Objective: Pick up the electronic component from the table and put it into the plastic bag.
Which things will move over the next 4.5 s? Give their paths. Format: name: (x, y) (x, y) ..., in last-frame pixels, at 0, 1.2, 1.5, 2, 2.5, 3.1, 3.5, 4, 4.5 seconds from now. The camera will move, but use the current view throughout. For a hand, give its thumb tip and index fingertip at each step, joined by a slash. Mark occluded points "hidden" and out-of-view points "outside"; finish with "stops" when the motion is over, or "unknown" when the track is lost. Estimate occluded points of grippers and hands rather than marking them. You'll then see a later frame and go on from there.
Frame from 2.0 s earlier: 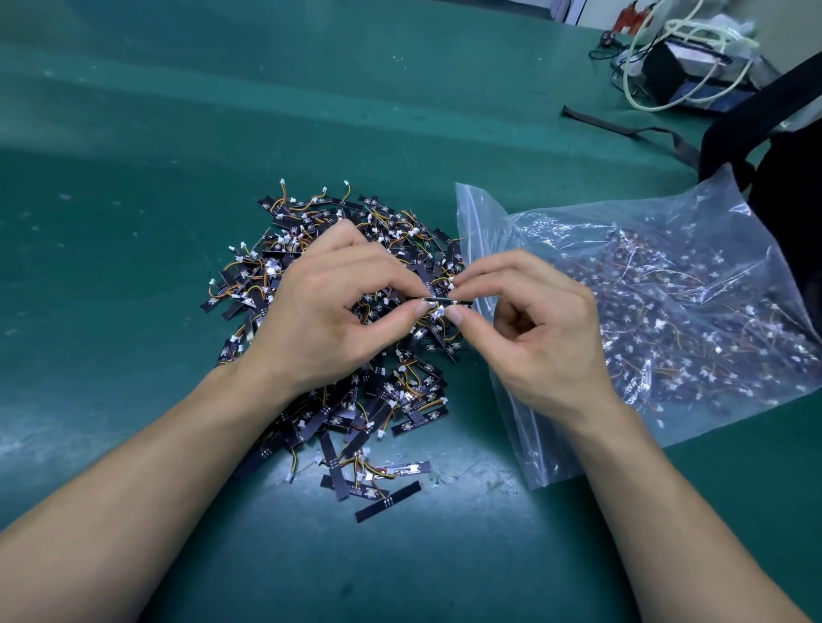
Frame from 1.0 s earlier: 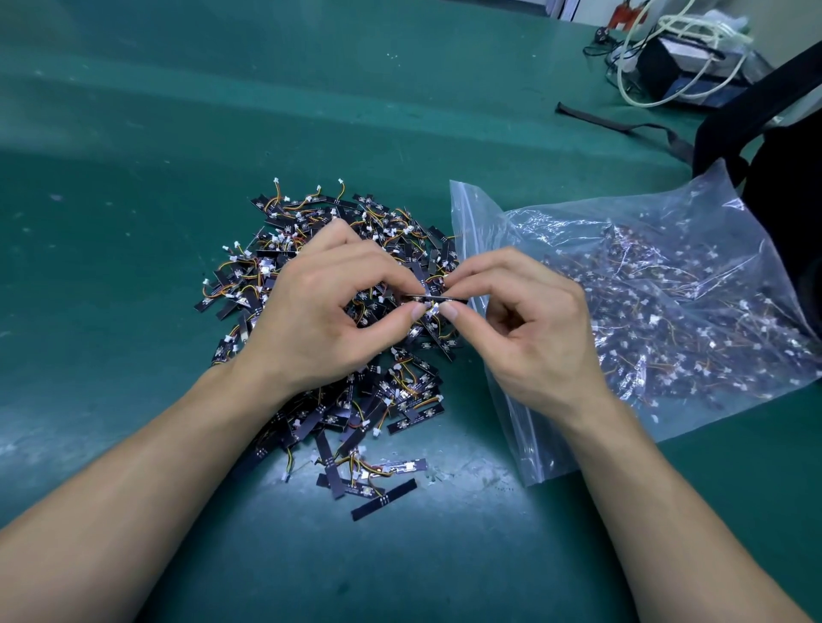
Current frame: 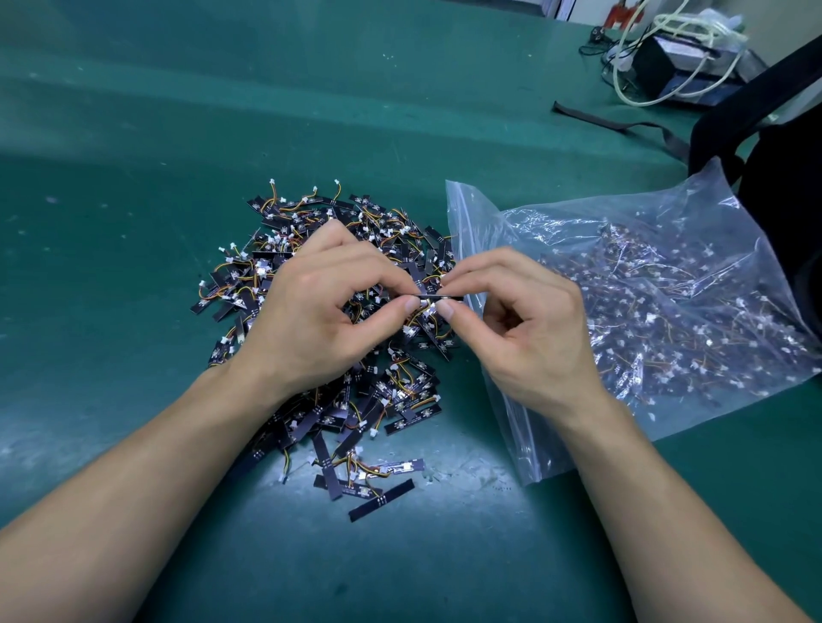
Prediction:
clear plastic zip bag of components: (631, 321) (631, 321) (631, 321) (648, 322) (669, 320) (640, 322) (622, 318) stops
black circuit strip with wire: hidden hidden hidden hidden hidden hidden hidden (433, 331) (417, 313)
left hand: (412, 292)/(406, 294) (414, 295)/(407, 299) (412, 298)/(400, 301) (417, 295)/(407, 298) (539, 292)/(524, 294) (415, 283)/(402, 284) (390, 287)/(376, 290) (400, 296)/(388, 298) (408, 306)/(399, 311)
right hand: (444, 302)/(447, 299) (442, 302)/(445, 299) (466, 300)/(468, 272) (519, 280)/(508, 253) (560, 251)/(556, 218) (496, 281)/(486, 264) (447, 311)/(447, 310) (430, 336)/(438, 328) (433, 316)/(456, 245)

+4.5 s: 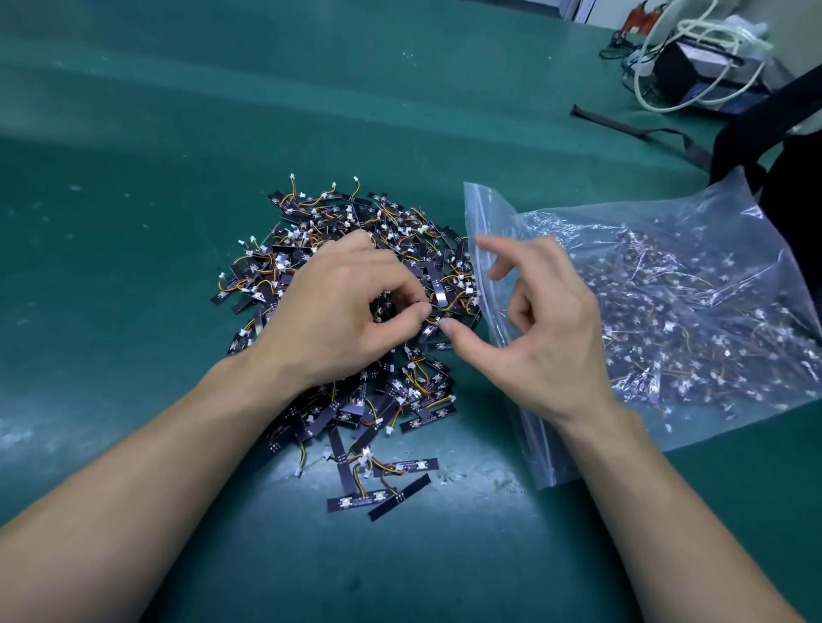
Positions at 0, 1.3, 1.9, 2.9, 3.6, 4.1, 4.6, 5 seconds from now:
black circuit strip with wire: (437, 312) (440, 302) (441, 302) (442, 301) stops
right hand: (453, 316)/(479, 246) (453, 309)/(454, 312) (455, 307)/(455, 308) (447, 311)/(450, 299) (449, 308)/(456, 292) (456, 305)/(456, 308) (456, 305)/(456, 308) (453, 308)/(455, 293)

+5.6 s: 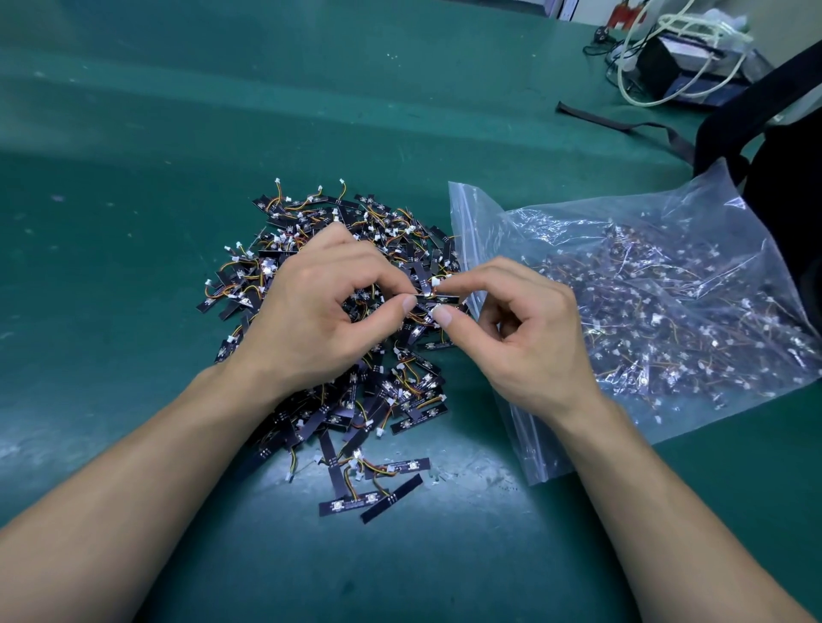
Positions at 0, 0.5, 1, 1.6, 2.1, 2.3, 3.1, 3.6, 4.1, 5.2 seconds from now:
clear plastic zip bag of components: (633, 321) (633, 321) (633, 321) (649, 323) (677, 317) (677, 315) (634, 320) stops
black circuit strip with wire: (429, 295) (427, 300) (428, 301) (423, 292) (534, 285) hidden hidden hidden hidden hidden
left hand: (409, 292)/(402, 301) (411, 296)/(407, 304) (412, 297)/(409, 303) (410, 290)/(391, 296) (530, 282)/(514, 288) (541, 277)/(550, 287) (396, 278)/(385, 276) (416, 304)/(407, 280) (388, 274)/(396, 231) (403, 280)/(419, 267)
right hand: (440, 306)/(443, 294) (442, 305)/(442, 306) (443, 302)/(444, 303) (506, 288)/(499, 257) (570, 244)/(579, 210) (581, 235)/(594, 205) (471, 299)/(471, 288) (454, 306)/(455, 295) (456, 301)/(453, 293) (423, 323)/(425, 297)

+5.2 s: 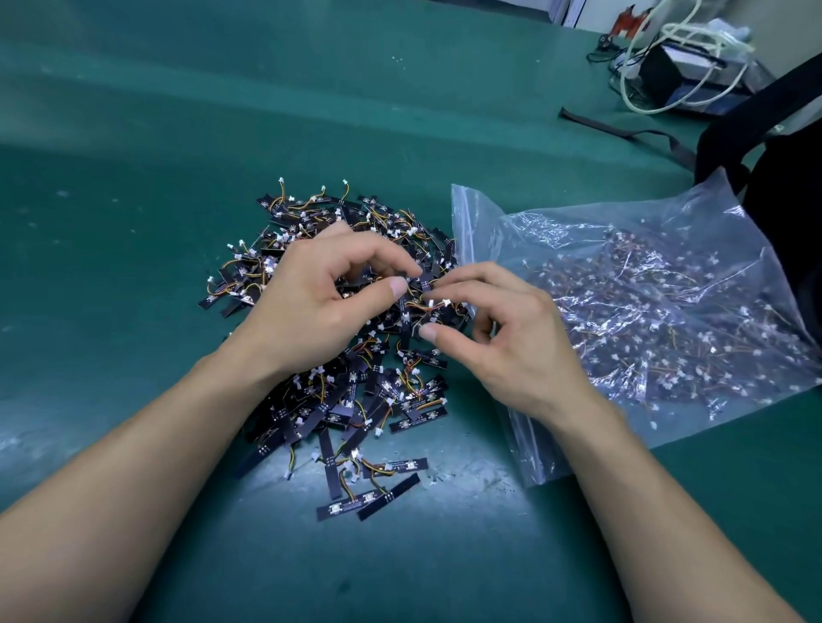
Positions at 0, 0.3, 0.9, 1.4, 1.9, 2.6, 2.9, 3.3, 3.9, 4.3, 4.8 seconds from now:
black circuit strip with wire: (417, 290) (421, 297) (426, 306) (431, 296) (435, 298) (434, 298) (432, 303) (433, 301) stops
left hand: (405, 280)/(421, 268) (403, 283)/(419, 275) (412, 288)/(426, 278) (416, 292)/(423, 273) (423, 291)/(419, 290) (416, 294)/(413, 296) (418, 298)/(418, 299) (420, 294)/(420, 293) (420, 301)/(419, 294) (417, 291)/(412, 296) (413, 293)/(407, 301)
right hand: (424, 324)/(427, 298) (436, 318)/(446, 329) (439, 316)/(437, 317) (444, 296)/(441, 295) (437, 307)/(441, 292) (441, 301)/(440, 298) stops

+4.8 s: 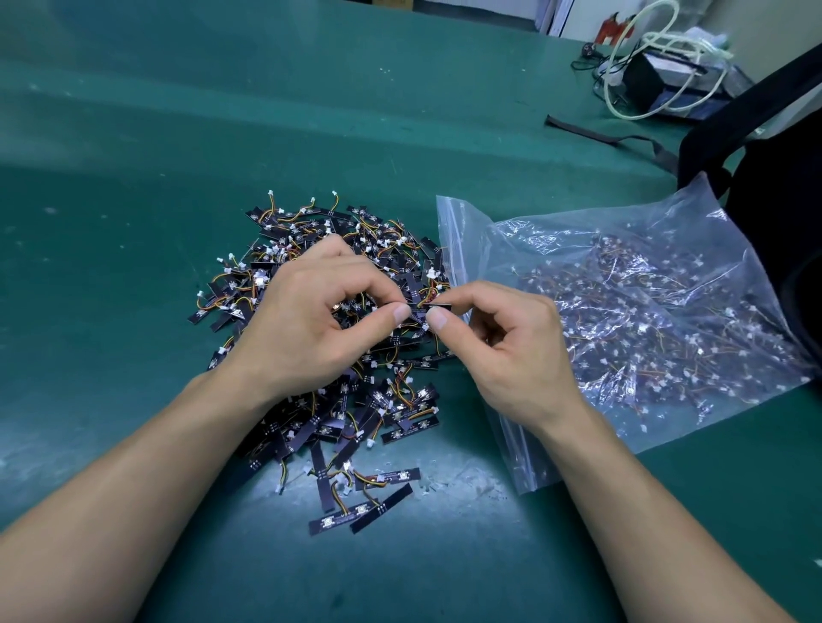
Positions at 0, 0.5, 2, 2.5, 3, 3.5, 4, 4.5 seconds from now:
clear plastic zip bag of components: (620, 331) (620, 331) (620, 331) (620, 331) (620, 331) (620, 331) (620, 331) (644, 328)
black circuit strip with wire: (421, 306) (419, 311) (420, 315) (422, 307) (420, 314) (420, 311) (416, 306) (490, 300)
left hand: (402, 304)/(396, 311) (400, 304)/(397, 311) (413, 320)/(404, 302) (405, 304)/(397, 306) (410, 316)/(404, 308) (409, 311)/(400, 310) (404, 302)/(388, 304) (489, 290)/(480, 293)
right hand: (432, 310)/(431, 313) (432, 314)/(432, 319) (438, 298)/(435, 322) (427, 311)/(429, 311) (432, 310)/(432, 314) (431, 307)/(433, 314) (475, 311)/(479, 289) (523, 272)/(517, 250)

